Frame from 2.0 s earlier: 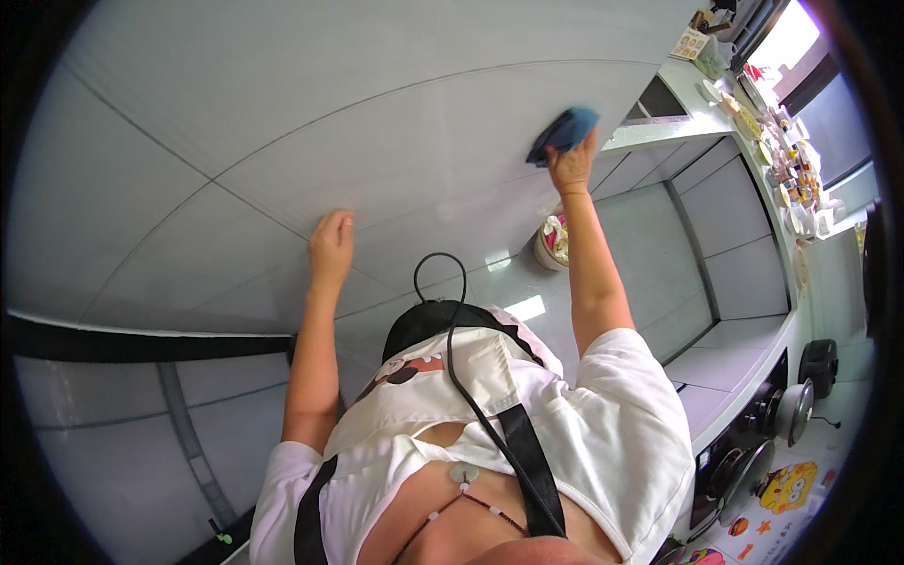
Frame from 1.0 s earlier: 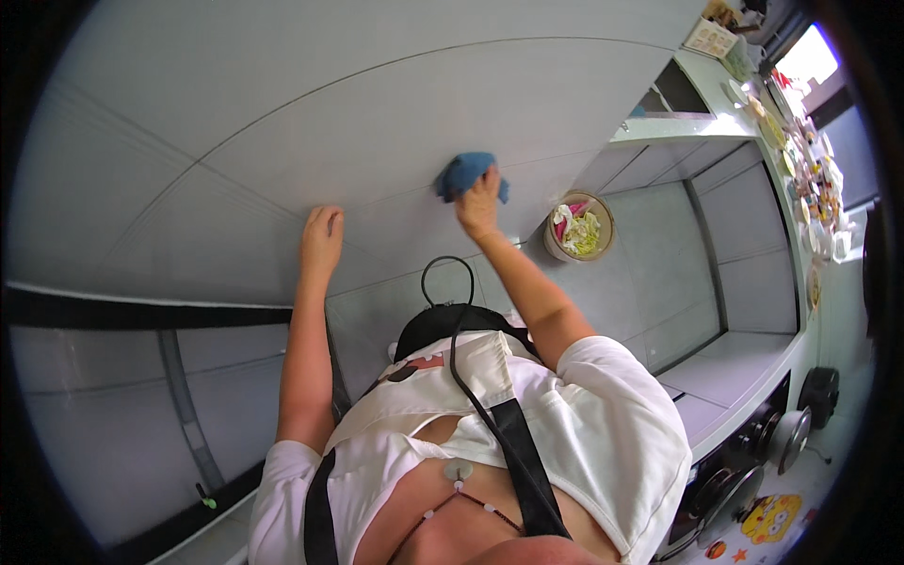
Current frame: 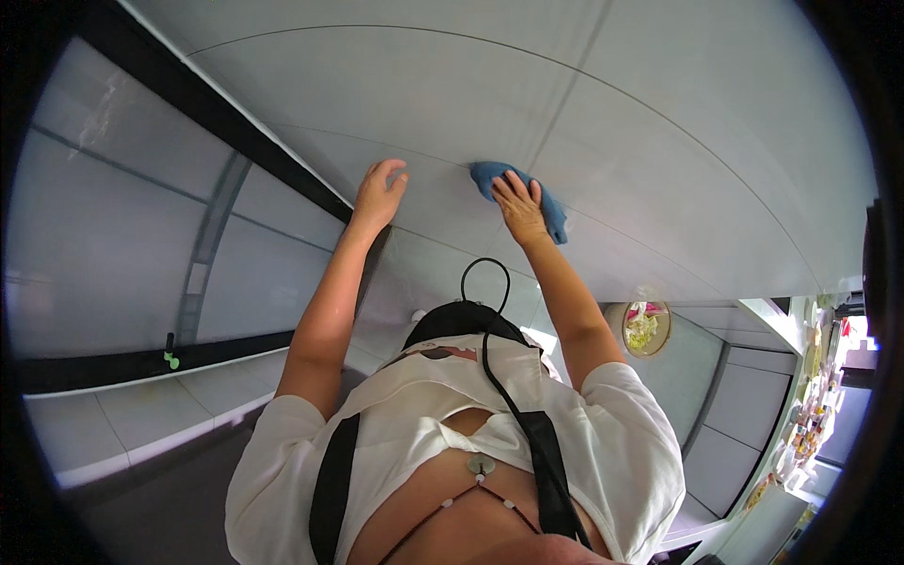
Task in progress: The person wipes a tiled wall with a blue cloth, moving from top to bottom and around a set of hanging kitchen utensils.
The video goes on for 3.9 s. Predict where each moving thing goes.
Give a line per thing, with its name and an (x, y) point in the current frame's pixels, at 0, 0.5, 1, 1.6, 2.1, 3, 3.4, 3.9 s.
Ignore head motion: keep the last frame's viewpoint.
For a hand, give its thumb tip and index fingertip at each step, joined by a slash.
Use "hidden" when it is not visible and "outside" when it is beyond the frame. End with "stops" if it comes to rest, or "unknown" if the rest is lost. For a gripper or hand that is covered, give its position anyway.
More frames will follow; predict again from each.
blue cloth: (517, 192) (545, 170) (495, 66) (512, 66) (246, 41) (312, 147) (328, 146) (295, 135)
left hand: (404, 176)/(401, 164) (373, 143)/(371, 130) (357, 126)/(351, 111) (295, 115)/(283, 95) (277, 128)/(270, 108) (229, 142)/(221, 127) (239, 150)/(242, 128) (231, 171)/(230, 149)
right hand: (503, 204)/(491, 187) (516, 182)/(532, 162) (454, 80)/(484, 52) (473, 70)/(513, 44) (241, 60)/(232, 48) (302, 158)/(291, 145) (321, 156)/(309, 146) (285, 148)/(272, 137)

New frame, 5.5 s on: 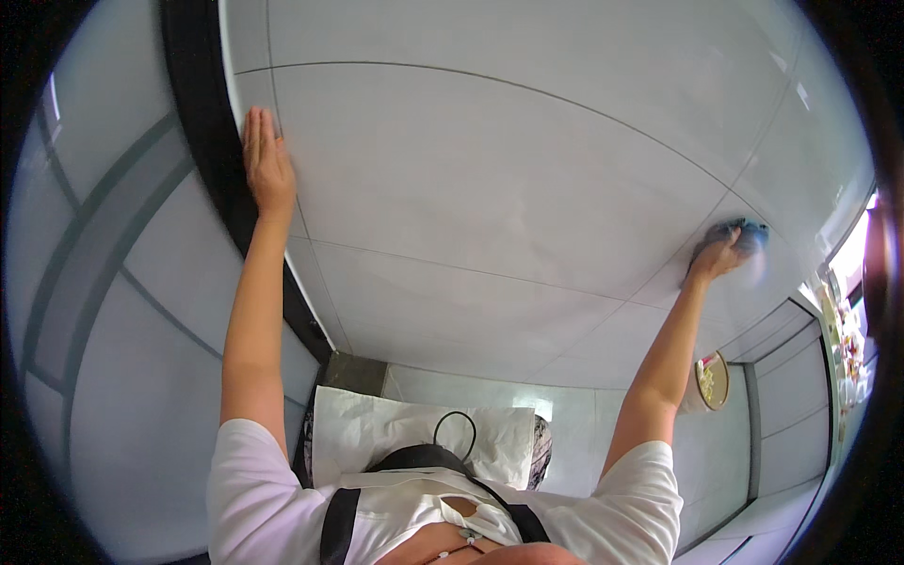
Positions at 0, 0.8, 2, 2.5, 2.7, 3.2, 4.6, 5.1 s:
blue cloth: (734, 239) (479, 217) (639, 158) (345, 136) (340, 209) (420, 269) (565, 269) (505, 272)
left hand: (276, 136)/(264, 109) (269, 153)/(272, 121) (262, 167)/(271, 128) (256, 209)/(255, 181) (285, 204)/(287, 180) (306, 211)/(306, 188) (345, 215)/(343, 191) (444, 250)/(446, 228)
right hand: (738, 224)/(753, 226) (460, 238)/(472, 211) (614, 138)/(653, 139) (318, 160)/(312, 134) (324, 222)/(312, 202) (409, 280)/(401, 265) (546, 271)/(562, 259) (483, 278)/(495, 271)

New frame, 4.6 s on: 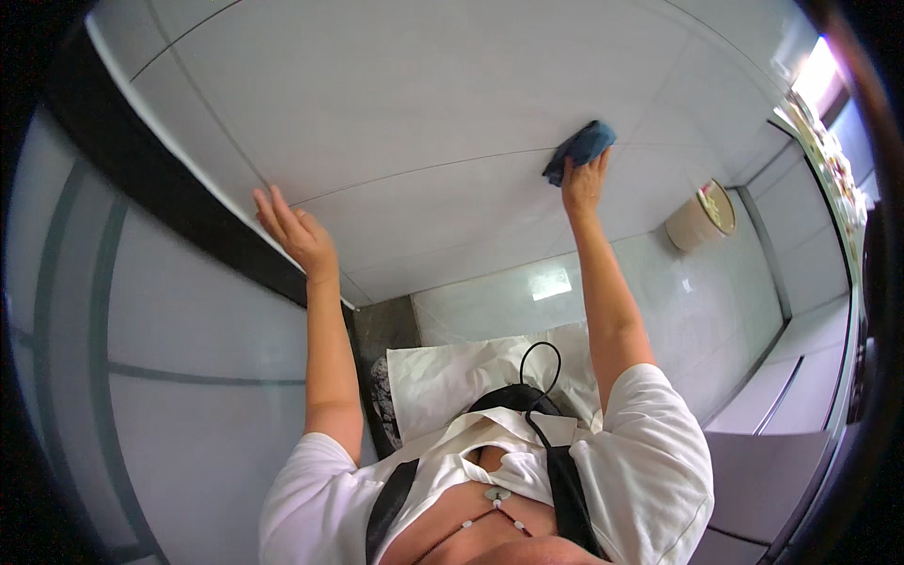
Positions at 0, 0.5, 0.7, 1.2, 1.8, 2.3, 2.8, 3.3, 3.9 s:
blue cloth: (581, 150) (510, 170) (576, 154) (650, 157) (596, 135) (689, 136) (606, 103) (728, 85) (631, 20)
left hand: (295, 213)/(273, 187) (439, 185)/(431, 159) (470, 171)/(468, 145) (437, 184)/(436, 164) (427, 199)/(426, 166) (442, 174)/(437, 147) (524, 124)/(516, 84) (565, 101)/(567, 61) (546, 99)/(540, 57)
right hand: (559, 157)/(573, 139) (488, 187)/(498, 174) (554, 165)/(572, 152) (636, 160)/(653, 149) (579, 153)/(592, 138) (683, 132)/(709, 139) (582, 113)/(602, 97) (723, 74)/(740, 74) (589, 25)/outside

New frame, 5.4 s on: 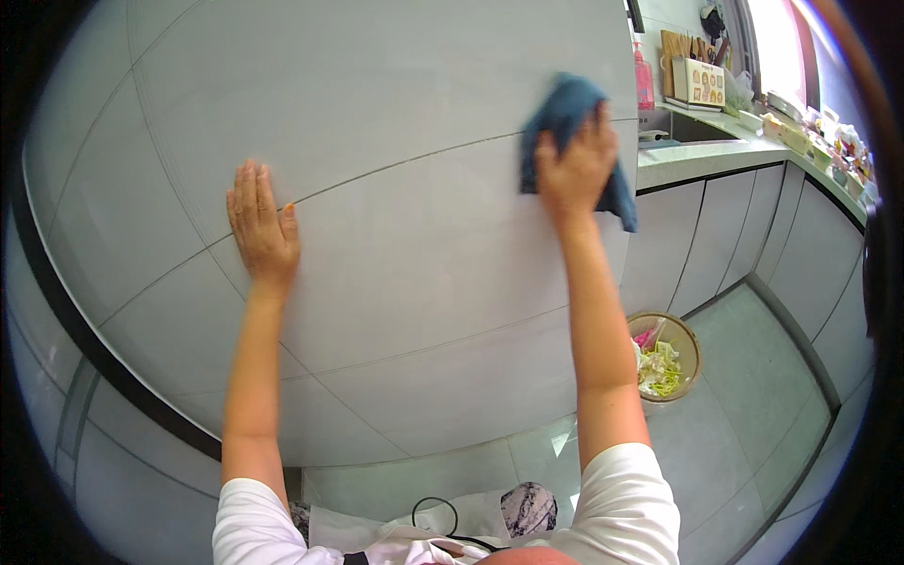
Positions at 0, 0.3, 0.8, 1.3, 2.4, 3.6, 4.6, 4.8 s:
blue cloth: (572, 138) (631, 141) (573, 99) (495, 91) (376, 194) (394, 370) (518, 310) (592, 273)
left hand: (286, 202)/(263, 166) (285, 202)/(263, 166) (294, 206)/(270, 170) (263, 206)/(252, 173) (292, 336)/(285, 316) (301, 335)/(295, 319) (428, 312)/(434, 297) (423, 309)/(429, 295)
right hand: (539, 139)/(570, 115) (619, 128)/(646, 116) (543, 85)/(585, 72) (464, 76)/(502, 63) (352, 199)/(363, 170) (380, 380)/(372, 373) (493, 317)/(505, 296) (570, 276)/(613, 261)

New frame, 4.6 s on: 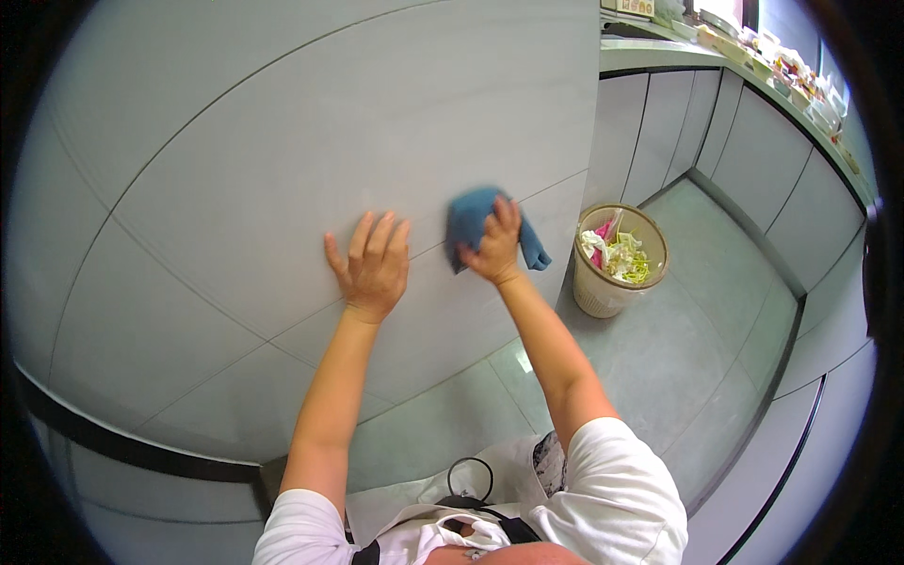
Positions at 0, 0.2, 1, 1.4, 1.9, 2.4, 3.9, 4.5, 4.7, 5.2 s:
blue cloth: (489, 225) (558, 173) (499, 236) (561, 212) (402, 316) (563, 221) (507, 306) (383, 378) (395, 347) (471, 255)
left hand: (398, 246)/(403, 227) (392, 244)/(397, 226) (382, 330)/(380, 312) (382, 338)/(376, 317) (351, 369)/(335, 355) (419, 354)/(419, 337) (367, 394)/(360, 381) (329, 404)/(329, 395) (331, 395)/(332, 386) (304, 376)/(306, 365)
right hand: (462, 238)/(473, 212) (536, 180)/(578, 159) (484, 252)/(508, 227) (545, 215)/(581, 201) (396, 336)/(397, 332) (555, 221)/(574, 206) (500, 301)/(507, 291) (382, 396)/(371, 382) (388, 363)/(383, 345) (454, 257)/(486, 237)

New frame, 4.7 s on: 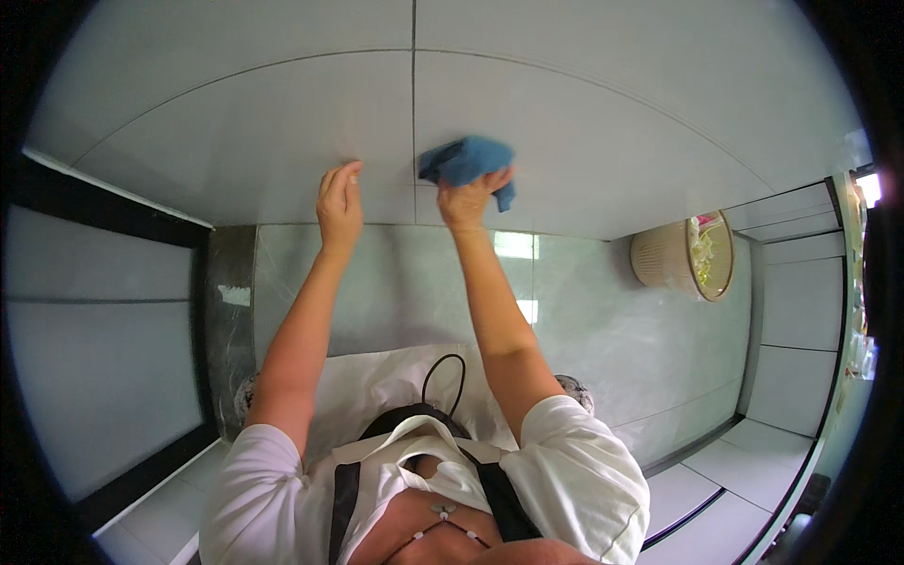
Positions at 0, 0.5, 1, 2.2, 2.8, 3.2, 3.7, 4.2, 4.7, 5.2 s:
blue cloth: (469, 162) (664, 147) (448, 78) (461, 157) (461, 181) (497, 105) (492, 61) (270, 70) (517, 62) (235, 64)
left hand: (351, 176)/(359, 164) (346, 130)/(358, 115) (278, 128)/(281, 113) (225, 87)/(225, 79) (199, 88)/(205, 98) (193, 95)/(197, 104) (238, 86)/(240, 89) (102, 122)/(109, 111) (88, 135)/(104, 129) (73, 129)/(85, 121)
right hand: (442, 174)/(460, 151) (653, 133)/(686, 145) (401, 109)/(400, 85) (441, 170)/(443, 164) (441, 193)/(428, 179) (479, 124)/(472, 105) (457, 74)/(478, 36) (244, 111)/(253, 95) (476, 48)/(563, 58) (215, 100)/(221, 83)

